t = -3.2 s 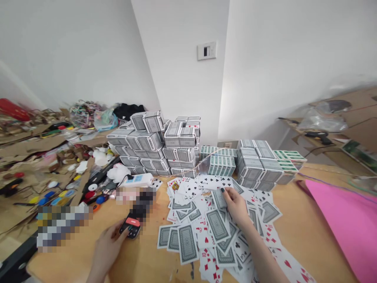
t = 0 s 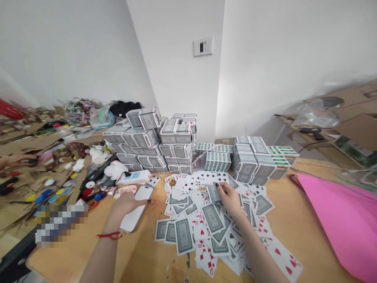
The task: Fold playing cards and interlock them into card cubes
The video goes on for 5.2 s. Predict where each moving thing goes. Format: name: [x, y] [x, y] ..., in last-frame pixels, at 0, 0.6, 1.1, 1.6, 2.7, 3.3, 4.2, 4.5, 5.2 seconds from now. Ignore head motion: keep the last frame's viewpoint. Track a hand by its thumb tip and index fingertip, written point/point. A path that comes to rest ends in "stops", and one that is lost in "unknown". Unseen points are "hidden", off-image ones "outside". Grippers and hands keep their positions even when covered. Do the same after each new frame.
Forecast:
left hand: [149, 200]/[137, 201] [148, 203]/[139, 197] [148, 203]/[139, 197] [136, 201]/[134, 203] [125, 208]/[125, 206] [185, 211]/[190, 204] [139, 215]/[137, 207] [136, 218]/[130, 208] [127, 229]/[126, 219]

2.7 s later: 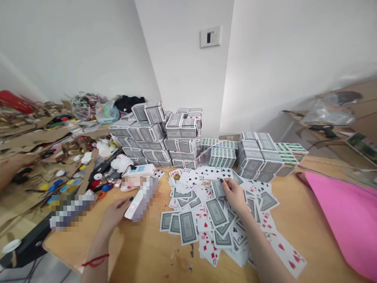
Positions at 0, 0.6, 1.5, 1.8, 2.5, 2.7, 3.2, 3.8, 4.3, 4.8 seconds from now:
folded five of clubs card: [218, 189] [218, 186] [218, 185] [217, 185] [217, 186] [217, 185] [217, 186] [222, 182] [224, 185] [224, 187]
left hand: [131, 199]/[131, 197] [189, 204]/[194, 198] [144, 207]/[142, 198] [142, 209]/[136, 199] [133, 219]/[132, 209] [133, 218]/[132, 208] [144, 211]/[144, 200] [220, 178]/[220, 179] [221, 181]/[221, 189] [221, 182]/[219, 193]
right hand: [223, 182]/[221, 184] [223, 181]/[225, 181] [222, 183]/[223, 183] [222, 182]/[222, 182] [221, 184]/[221, 182] [221, 183]/[221, 182] [222, 183]/[225, 184] [225, 181]/[226, 178] [227, 179]/[224, 188] [229, 178]/[226, 188]

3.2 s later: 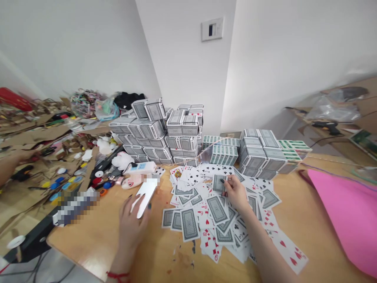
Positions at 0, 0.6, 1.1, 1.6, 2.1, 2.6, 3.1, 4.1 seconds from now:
left hand: [146, 208]/[146, 197] [222, 175]/[222, 176] [223, 179]/[223, 187] [223, 179]/[221, 190] [220, 182]/[219, 190] [142, 212]/[141, 199] [137, 222]/[141, 216] [138, 221]/[140, 209]
right hand: [224, 180]/[227, 182] [227, 179]/[228, 176] [229, 176]/[226, 185] [231, 175]/[228, 185] [230, 175]/[227, 184] [230, 176]/[230, 187] [230, 177]/[230, 187] [231, 177]/[232, 188]

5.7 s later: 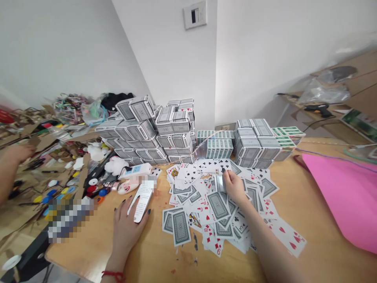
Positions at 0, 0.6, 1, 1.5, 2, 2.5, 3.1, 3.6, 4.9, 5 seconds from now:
left hand: [145, 212]/[140, 197] [131, 229]/[132, 220] [132, 229]/[134, 222] [131, 229]/[131, 219] [133, 229]/[130, 217] [136, 228]/[134, 217] [138, 228]/[142, 223] [165, 209]/[169, 200] [220, 168]/[218, 180] [219, 167]/[216, 179]
right hand: [225, 172]/[229, 182] [225, 171]/[229, 182] [225, 172]/[229, 182] [225, 172]/[229, 182] [224, 172]/[228, 182] [223, 172]/[228, 182] [224, 172]/[229, 182] [227, 170]/[228, 180] [227, 169]/[224, 174] [226, 169]/[224, 173]

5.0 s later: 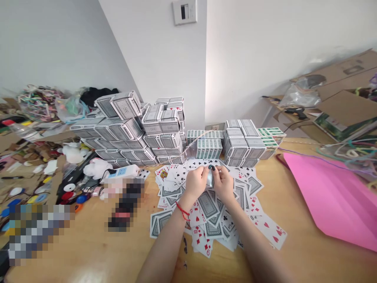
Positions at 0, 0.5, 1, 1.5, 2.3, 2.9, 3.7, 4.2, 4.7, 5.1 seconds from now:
folded five of clubs card: [210, 178] [210, 175] [211, 169] [213, 168] [208, 180] [208, 180] [219, 161] [216, 168] [211, 167] [210, 172]
folded black-suit playing card: hidden hidden hidden hidden hidden hidden hidden hidden [194, 164] [199, 170]
left hand: [209, 168]/[206, 180] [196, 173]/[199, 175] [182, 182]/[179, 170] [179, 182]/[179, 171] [179, 194]/[176, 177] [192, 203]/[191, 192] [197, 173]/[202, 164] [198, 172]/[200, 169] [195, 169]/[198, 164] [194, 171]/[202, 173]
right hand: [216, 170]/[214, 174] [216, 168]/[215, 170] [216, 170]/[216, 165] [220, 168]/[219, 165] [213, 173]/[212, 177] [212, 172]/[211, 177] [223, 165]/[223, 168] [222, 170]/[221, 169] [218, 168]/[216, 167] [215, 168]/[212, 172]

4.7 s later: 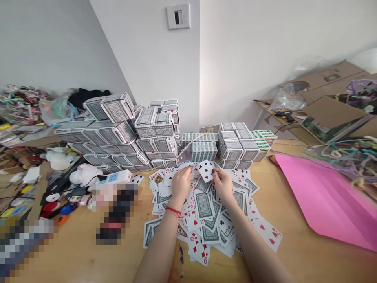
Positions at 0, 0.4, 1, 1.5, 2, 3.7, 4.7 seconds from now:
folded five of clubs card: [207, 171] [206, 176] [204, 179] [203, 177] stops
folded black-suit playing card: [190, 167] [194, 174] [202, 168] stops
left hand: [190, 173]/[193, 167] [190, 175]/[197, 177] [195, 176]/[202, 171] [198, 174]/[198, 177] [198, 172]/[199, 171] [199, 171]/[203, 171] [196, 171]/[195, 179]
right hand: [214, 171]/[212, 170] [211, 171]/[208, 176] [209, 173]/[208, 179] [208, 173]/[207, 174] [209, 171]/[206, 177] [210, 172]/[207, 179] [207, 174]/[206, 180]

